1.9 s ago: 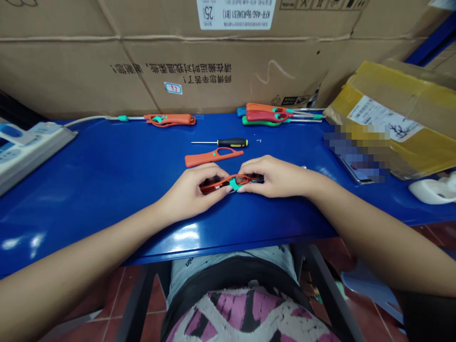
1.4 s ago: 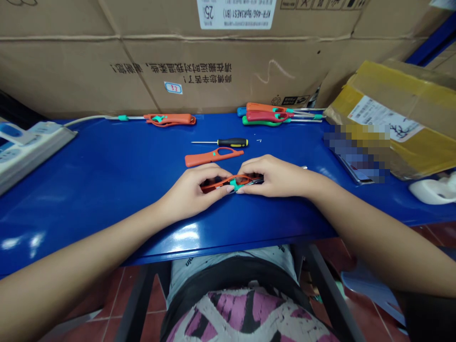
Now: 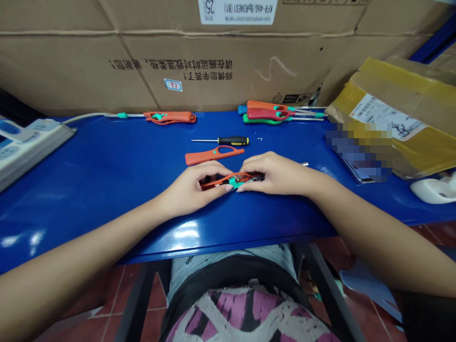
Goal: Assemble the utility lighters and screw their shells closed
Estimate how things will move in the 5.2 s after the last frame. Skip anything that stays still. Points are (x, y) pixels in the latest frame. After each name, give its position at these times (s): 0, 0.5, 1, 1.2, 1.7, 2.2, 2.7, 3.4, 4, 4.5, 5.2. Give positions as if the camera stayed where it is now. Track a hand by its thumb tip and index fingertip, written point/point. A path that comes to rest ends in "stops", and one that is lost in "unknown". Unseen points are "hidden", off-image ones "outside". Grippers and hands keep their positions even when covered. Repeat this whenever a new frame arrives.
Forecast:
orange lighter body with green trigger and metal nozzle: (232, 181) (232, 180) (232, 180) (232, 179) (230, 180) (229, 179) (230, 179) (231, 182) (227, 173) (228, 177) (225, 173)
left hand: (235, 188)/(238, 180) (234, 187)/(235, 179) (233, 187)/(236, 178) (232, 186)/(230, 176) (226, 184)/(224, 186) (226, 183)/(223, 185) (229, 181)/(223, 186) (231, 183)/(225, 192) (221, 175)/(217, 184) (223, 178)/(217, 187) (220, 173)/(211, 185)
right hand: (239, 192)/(243, 185) (238, 187)/(247, 184) (239, 190)/(240, 179) (238, 184)/(237, 177) (234, 181)/(239, 180) (234, 179)/(237, 180) (233, 177)/(236, 181) (234, 175)/(236, 179) (241, 177)/(244, 176) (240, 184)/(246, 182) (237, 176)/(245, 176)

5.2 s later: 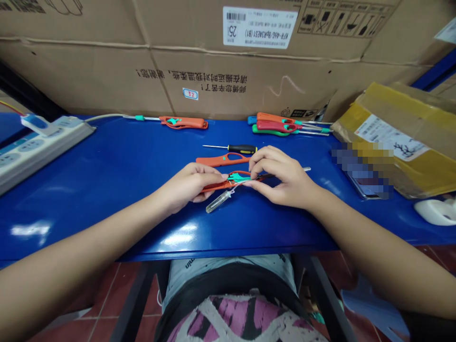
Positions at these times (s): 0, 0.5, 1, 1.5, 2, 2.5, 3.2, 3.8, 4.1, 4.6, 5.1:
orange lighter body with green trigger and metal nozzle: (236, 180) (236, 181) (240, 184) (239, 181) (241, 184) (241, 186) (241, 189) (240, 190) (240, 188) (241, 191) (239, 185)
left hand: (232, 179)/(222, 189) (234, 180)/(226, 191) (239, 186)/(236, 193) (235, 186)/(234, 191) (230, 192)/(235, 188) (230, 194)/(235, 187) (232, 197)/(235, 194) (234, 201)/(236, 193) (235, 200)/(235, 193) (236, 201)/(232, 196) (238, 194)/(238, 180)
right hand: (248, 183)/(256, 183) (250, 189)/(249, 189) (246, 188)/(245, 189) (245, 185)/(244, 186) (245, 197)/(250, 176) (242, 196)/(249, 180) (242, 195)/(246, 193) (240, 196)/(242, 192) (240, 194)/(238, 187) (243, 189)/(239, 190) (241, 181)/(236, 177)

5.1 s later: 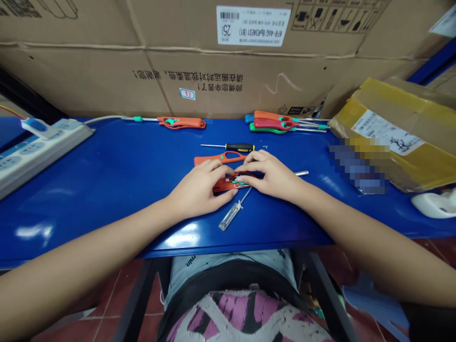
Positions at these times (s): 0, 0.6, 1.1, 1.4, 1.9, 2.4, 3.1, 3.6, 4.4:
clear lighter fuel tank: (229, 217) (229, 217) (229, 217) (229, 217) (229, 217) (219, 197) (216, 195) (221, 182) (223, 191)
left hand: (236, 191)/(235, 178) (236, 188)/(234, 182) (235, 188)/(234, 181) (238, 190)/(237, 181) (226, 214)/(228, 187) (218, 201)/(219, 197) (218, 198)/(219, 196) (222, 188)/(218, 186) (233, 194)/(237, 189)
right hand: (239, 179)/(234, 175) (242, 187)/(237, 180) (244, 194)/(245, 192) (243, 189)/(244, 188) (246, 186)/(248, 187) (251, 186)/(252, 185) (252, 182)/(251, 184) (251, 184)/(248, 185) (248, 185)/(246, 183)

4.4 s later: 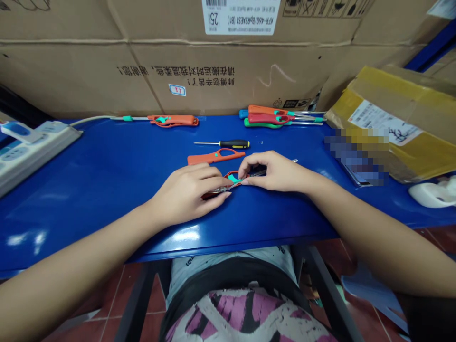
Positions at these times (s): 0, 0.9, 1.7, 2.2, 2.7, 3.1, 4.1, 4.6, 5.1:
clear lighter fuel tank: (216, 191) (217, 187) (204, 185) (206, 184) hidden hidden hidden hidden hidden
left hand: (228, 193)/(232, 188) (230, 186)/(231, 184) (211, 188)/(208, 181) (216, 185)/(220, 177) (221, 191)/(234, 187) (224, 189)/(231, 188) (225, 189)/(232, 186) (225, 191)/(237, 185) (224, 191)/(237, 186)

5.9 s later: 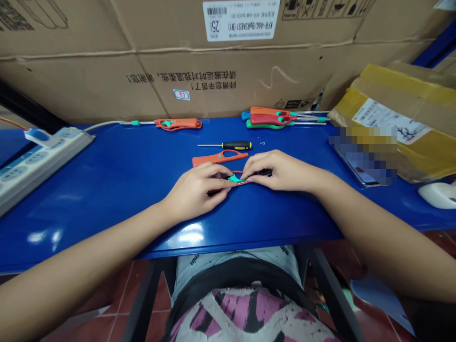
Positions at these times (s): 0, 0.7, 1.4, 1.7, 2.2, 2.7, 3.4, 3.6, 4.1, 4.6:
left hand: (228, 188)/(238, 186) (228, 187)/(238, 186) (230, 189)/(240, 186) (229, 189)/(238, 187) (228, 189)/(236, 186) (229, 189)/(236, 186) (209, 169)/(209, 159) (206, 167)/(208, 159) (212, 171)/(215, 152) (216, 184)/(216, 169)
right hand: (248, 180)/(241, 185) (249, 178)/(247, 179) (253, 176)/(250, 183) (250, 178)/(253, 185) (246, 179)/(246, 178) (242, 155)/(241, 143) (240, 161)/(242, 157) (240, 161)/(242, 159) (244, 156)/(250, 158) (239, 172)/(227, 153)

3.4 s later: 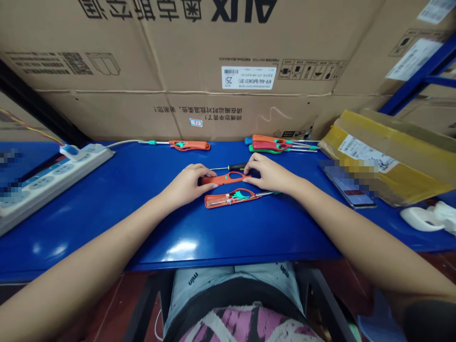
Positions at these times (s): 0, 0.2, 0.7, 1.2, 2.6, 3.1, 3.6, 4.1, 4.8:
orange lighter body with green trigger and metal nozzle: (236, 198) (236, 198) (236, 198) (236, 198) (234, 199) (234, 198) (234, 193) (235, 186) (244, 179)
orange lighter shell cover: (224, 179) (226, 178) (229, 175) (231, 182) (231, 197) (232, 196) (231, 191) (232, 185) (241, 179)
left hand: (217, 186)/(217, 177) (215, 184)/(216, 177) (220, 188)/(224, 171) (226, 199)/(225, 186) (219, 207)/(219, 200) (221, 204)/(217, 199) (228, 200)/(225, 195) (225, 192)/(221, 190) (233, 187)/(228, 188)
right hand: (244, 180)/(246, 177) (244, 180)/(246, 178) (249, 176)/(254, 178) (245, 190)/(235, 173) (241, 205)/(238, 193) (241, 200)/(238, 192) (243, 194)/(242, 192) (248, 188)/(245, 182) (252, 182)/(254, 183)

